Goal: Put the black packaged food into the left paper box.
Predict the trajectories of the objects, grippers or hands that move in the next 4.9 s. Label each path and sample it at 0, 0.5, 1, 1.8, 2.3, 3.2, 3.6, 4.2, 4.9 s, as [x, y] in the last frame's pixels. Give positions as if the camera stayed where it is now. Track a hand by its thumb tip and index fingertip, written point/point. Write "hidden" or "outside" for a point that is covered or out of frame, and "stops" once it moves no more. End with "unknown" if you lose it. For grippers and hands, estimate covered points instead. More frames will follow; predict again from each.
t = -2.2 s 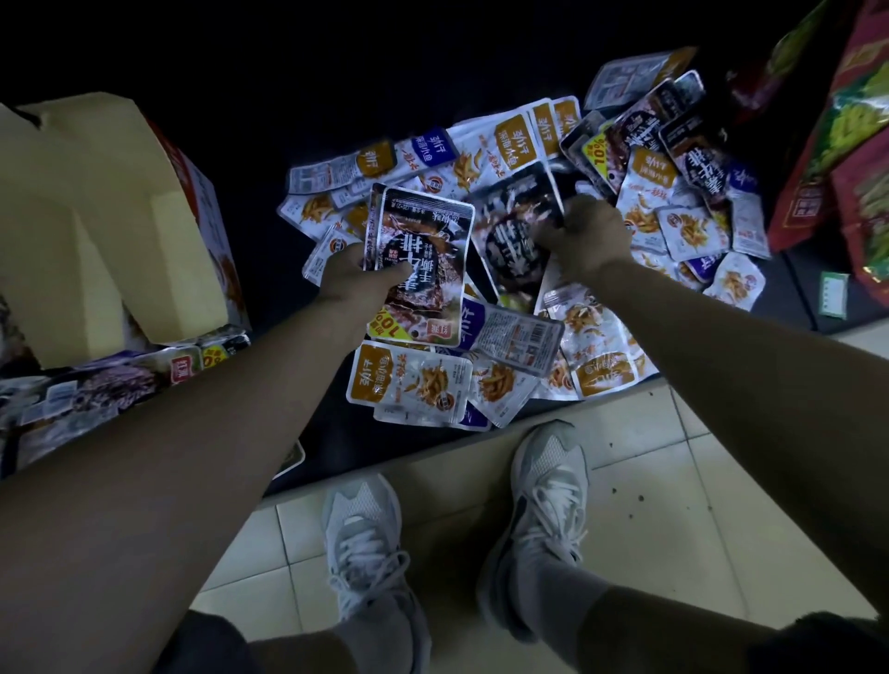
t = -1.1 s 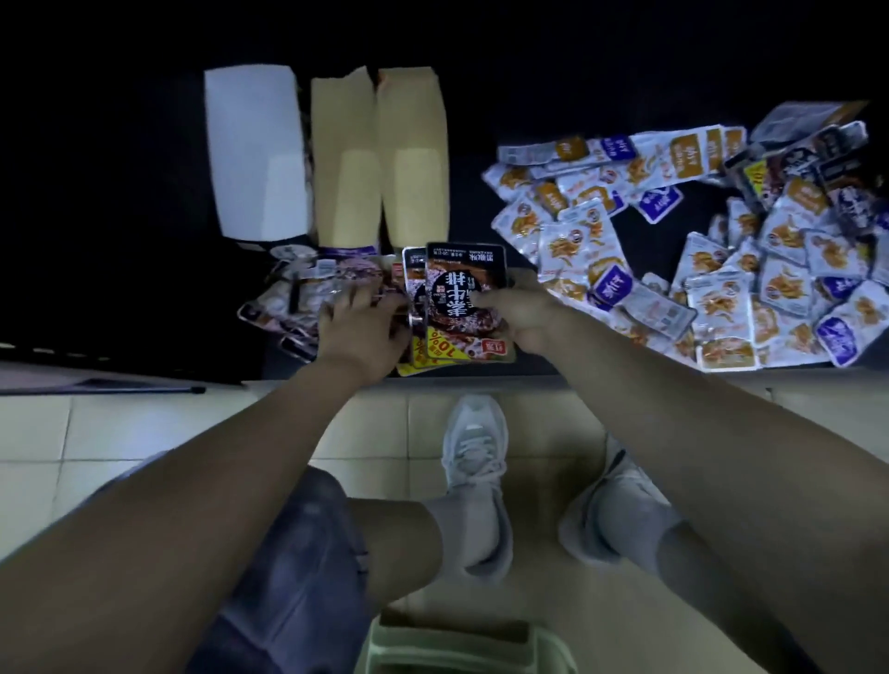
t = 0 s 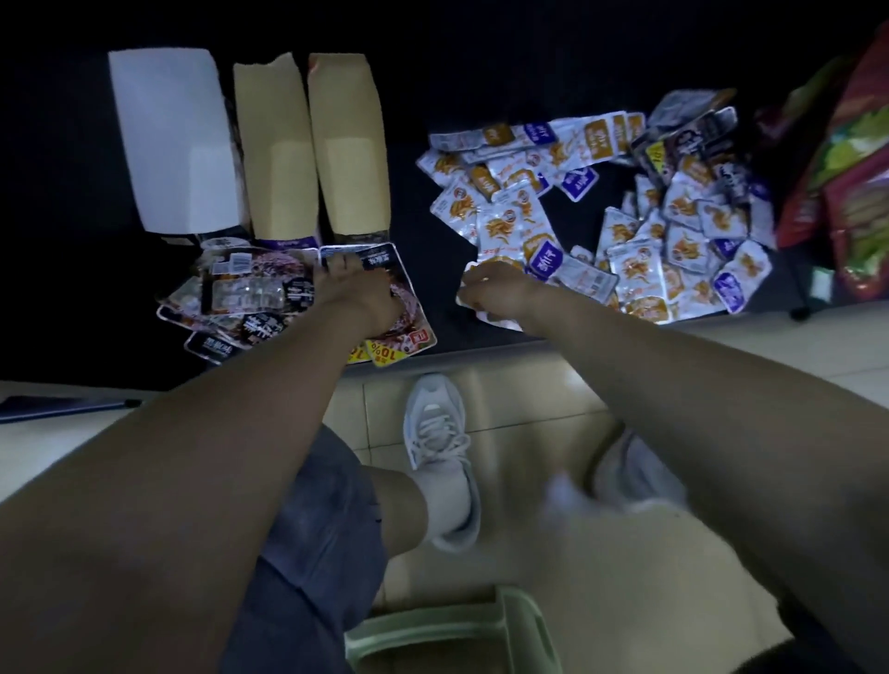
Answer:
first stack of black snack packets: [382, 306] [451, 311] stops
second stack of black snack packets: [674, 146] [674, 146] [674, 146] [674, 146] [671, 145] [584, 139] [554, 165] [542, 98] [610, 206]
black snack packet: [729, 174] [729, 174] [729, 174] [710, 173] [685, 191] [650, 199] [682, 185] [635, 164] [625, 189]
left hand: [396, 299]/[378, 280] [557, 276]/[555, 263] [618, 237]/[623, 211] [662, 200]/[657, 198] [674, 173]/[665, 174] [582, 150]/[562, 144] [550, 173]/[540, 164] [526, 102]/[520, 84] [635, 184]/[568, 168]
right hand: [460, 290]/[460, 288] [615, 255]/[605, 245] [680, 232]/[677, 215] [690, 214]/[701, 190] [692, 221]/[697, 204] [658, 217]/[693, 194] [688, 198]/[715, 188] [648, 161]/[645, 173] [649, 192]/[657, 190]

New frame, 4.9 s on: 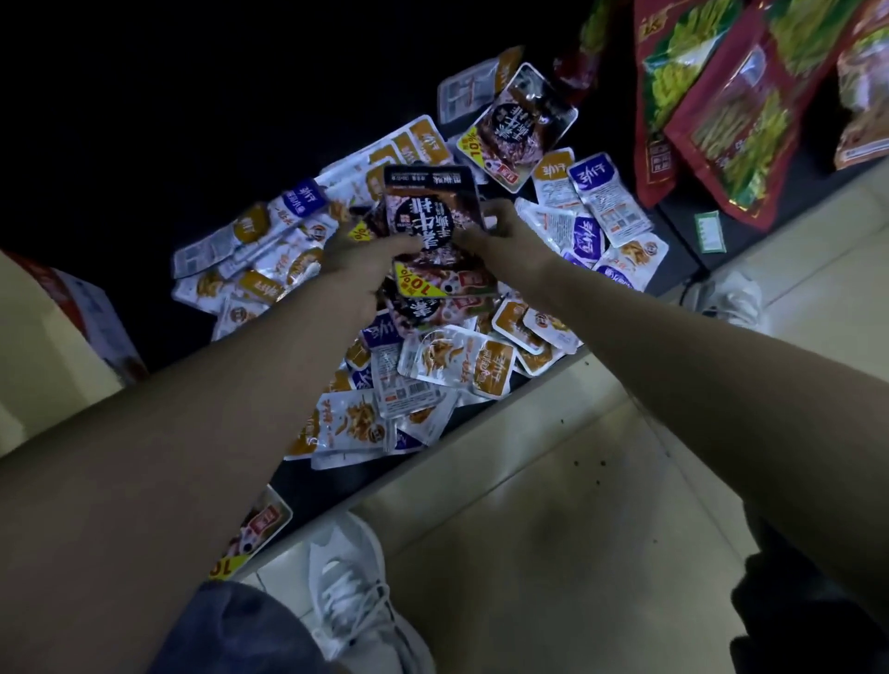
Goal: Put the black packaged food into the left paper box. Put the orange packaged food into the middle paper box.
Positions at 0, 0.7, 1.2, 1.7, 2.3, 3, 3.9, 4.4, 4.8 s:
second stack of black snack packets: [431, 250] [412, 258] [399, 287] [340, 350] [260, 422] [166, 510] [177, 451] [163, 449] [138, 492]
black snack packet: [517, 126] [475, 172] [399, 267] hidden hidden hidden hidden hidden hidden
left hand: [430, 232]/[357, 229] [401, 245]/[346, 243] [362, 269]/[384, 293] [326, 350]/[265, 334] [218, 444]/[210, 448] [154, 566]/[140, 492] [301, 455]/[298, 394] [276, 432]/[257, 374] [248, 465]/[236, 438]
right hand: [456, 230]/[470, 219] [496, 235]/[484, 227] [458, 330]/[453, 339] [365, 335]/[403, 314] [241, 442]/[321, 363] [175, 494]/[241, 439] [433, 401]/[403, 344] [344, 441]/[317, 373] [373, 386]/[369, 316]

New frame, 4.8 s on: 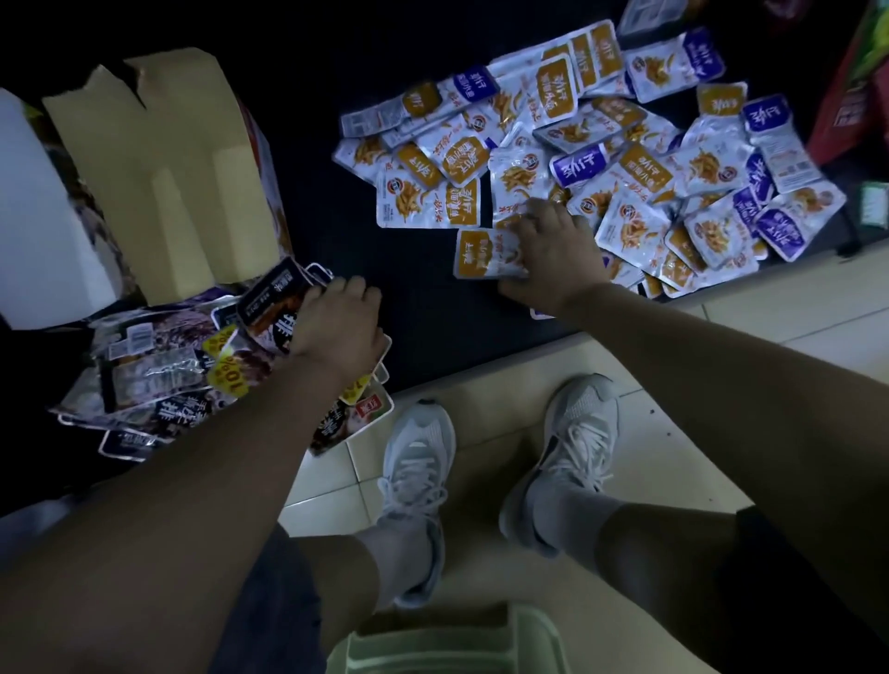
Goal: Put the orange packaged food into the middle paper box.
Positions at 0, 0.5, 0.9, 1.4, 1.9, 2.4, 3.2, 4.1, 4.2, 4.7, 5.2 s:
second stack of black snack packets: [294, 317] [324, 300] [333, 296] [338, 288] [402, 330] stops
first bunch of orange snack packets: hidden hidden hidden hidden hidden [594, 212] [562, 229] [525, 249] [524, 248] [563, 230] [574, 193]
left hand: [383, 321]/[373, 297] [428, 253]/[425, 215] [446, 278]/[442, 232] [439, 280]/[437, 256] [502, 245]/[509, 203] [487, 238]/[473, 176] [514, 248]/[487, 230] [503, 278]/[503, 246] [500, 277]/[502, 248] [459, 202]/[468, 178] [479, 198]/[466, 154]
right hand: [502, 280]/[512, 215] [503, 272]/[509, 202] [542, 234]/[544, 179] [561, 236]/[595, 152] [575, 236]/[594, 189] [594, 225]/[598, 179] [575, 241]/[586, 153] [511, 270]/[561, 234] [513, 267]/[548, 256] [580, 249]/[567, 244] [572, 205]/[587, 192]

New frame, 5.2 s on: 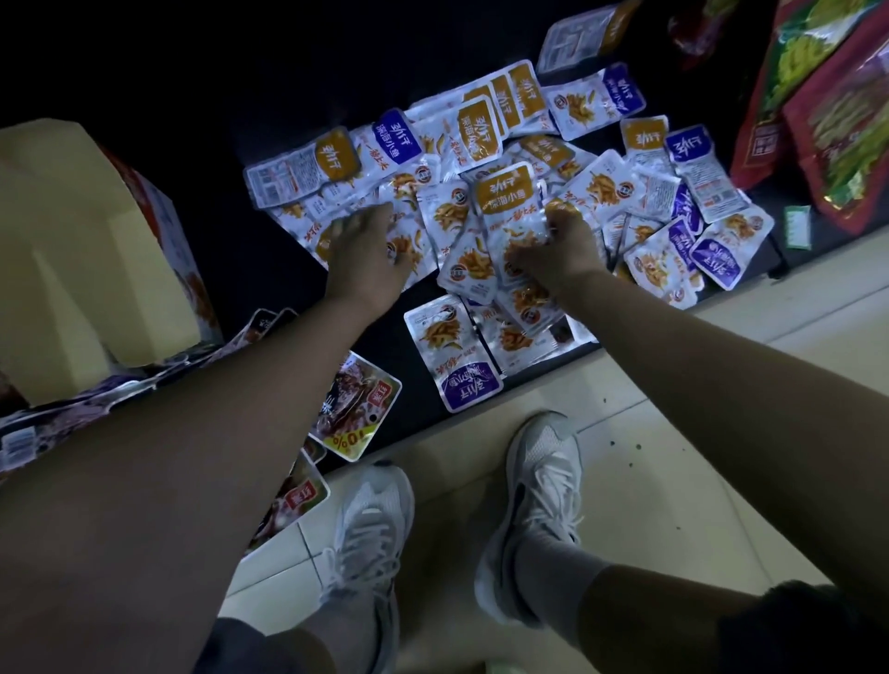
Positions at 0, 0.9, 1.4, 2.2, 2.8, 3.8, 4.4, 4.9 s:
first bunch of orange snack packets: [507, 236] [452, 234] [425, 216] [394, 250] [388, 287] [523, 262] [438, 288] [294, 361]
left hand: [408, 249]/[390, 202] [397, 216]/[358, 216] [417, 217]/[391, 212] [369, 257]/[358, 265] [380, 273]/[383, 288] [396, 262]/[367, 202] [396, 279]/[404, 286] [255, 381]/[267, 354]
right hand: [506, 249]/[521, 234] [459, 256]/[473, 239] [420, 261]/[449, 216] [442, 260]/[440, 248] [392, 285]/[374, 302] [516, 246]/[539, 232] [420, 278]/[432, 271] [261, 374]/[259, 376]

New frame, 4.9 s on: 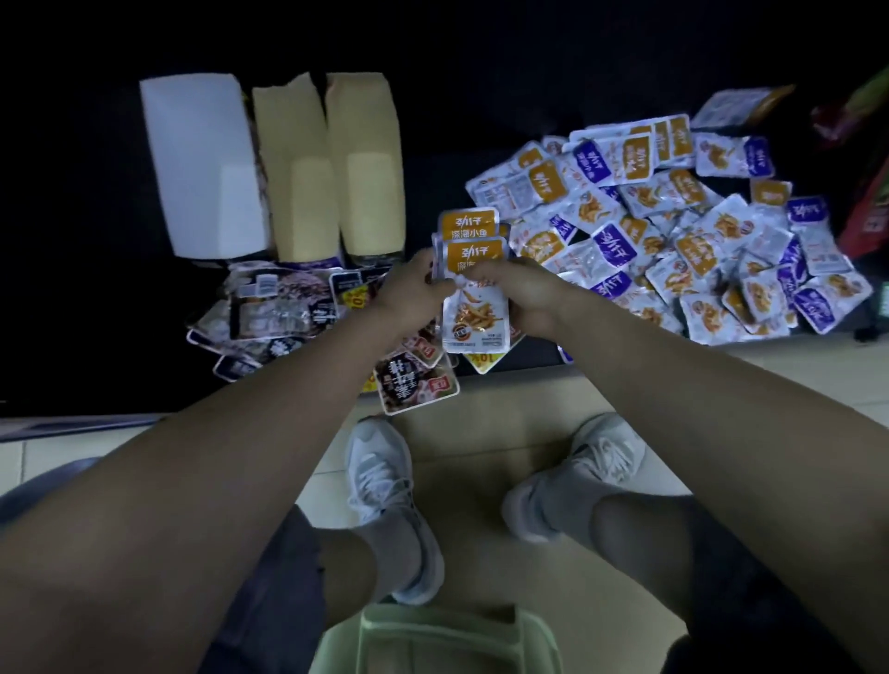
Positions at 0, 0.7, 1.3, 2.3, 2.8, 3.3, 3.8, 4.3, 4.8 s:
first bunch of orange snack packets: [472, 281] [376, 188] [395, 128] [378, 184] [378, 208] [380, 180] stops
second bunch of orange snack packets: [525, 190] [525, 190] [525, 190] [525, 190] [525, 190] [525, 190] [525, 190] [536, 189] [477, 182]
brown paper box with red sides: [367, 167] [367, 167] [367, 167] [380, 152] [376, 161] stops
left hand: [456, 279]/[461, 268] [275, 244]/[290, 235] [356, 248]/[356, 201] [360, 257]/[351, 204] [360, 236]/[351, 201] [396, 255]/[378, 212] [508, 240]/[512, 214] [527, 217]/[495, 170] [488, 197]/[435, 177]
right hand: [462, 275]/[458, 277] [363, 194]/[367, 184] [381, 151]/[397, 123] [374, 180]/[395, 169] [424, 194]/[411, 180] [490, 246]/[479, 236] [562, 285]/[567, 248] [547, 264]/[579, 236] [618, 215]/[611, 212]

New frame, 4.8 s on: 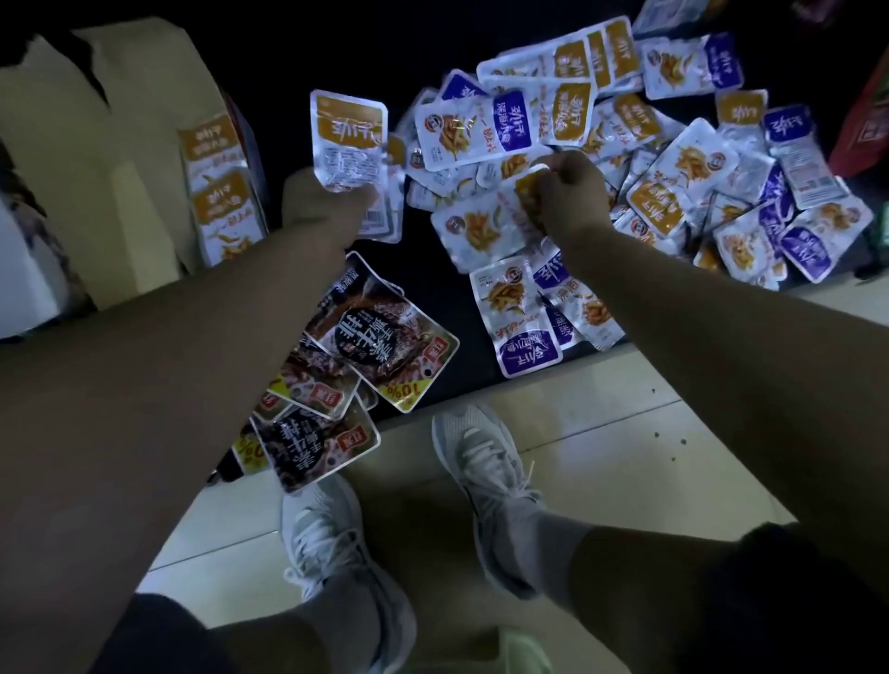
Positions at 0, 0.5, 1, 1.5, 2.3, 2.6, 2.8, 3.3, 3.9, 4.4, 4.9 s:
second bunch of orange snack packets: [351, 160] [389, 195] [237, 188] [228, 199] [213, 197] stops
bunch of purple snack packets: [515, 317] [515, 317] [515, 317] [515, 317] [521, 315] [494, 274] [505, 266] [486, 272] [485, 291] [523, 234] [367, 237]
left hand: [370, 178]/[299, 161] [393, 217]/[381, 201] [241, 209]/[224, 192] [229, 224]/[182, 190] [513, 306]/[480, 270] [480, 236]/[463, 230] [494, 226]/[481, 218] [476, 238]/[470, 235] [474, 259]/[471, 259] [455, 217]/[457, 223] [306, 234]/[338, 263]
right hand: [547, 174]/[538, 171] [469, 163]/[460, 169] [269, 211]/[300, 168] [289, 234]/[301, 188] [556, 290]/[553, 230] [557, 286]/[580, 185] [558, 280]/[586, 192] [554, 258]/[575, 224] [571, 337]/[557, 264] [515, 233]/[507, 233] [347, 229]/[354, 231]

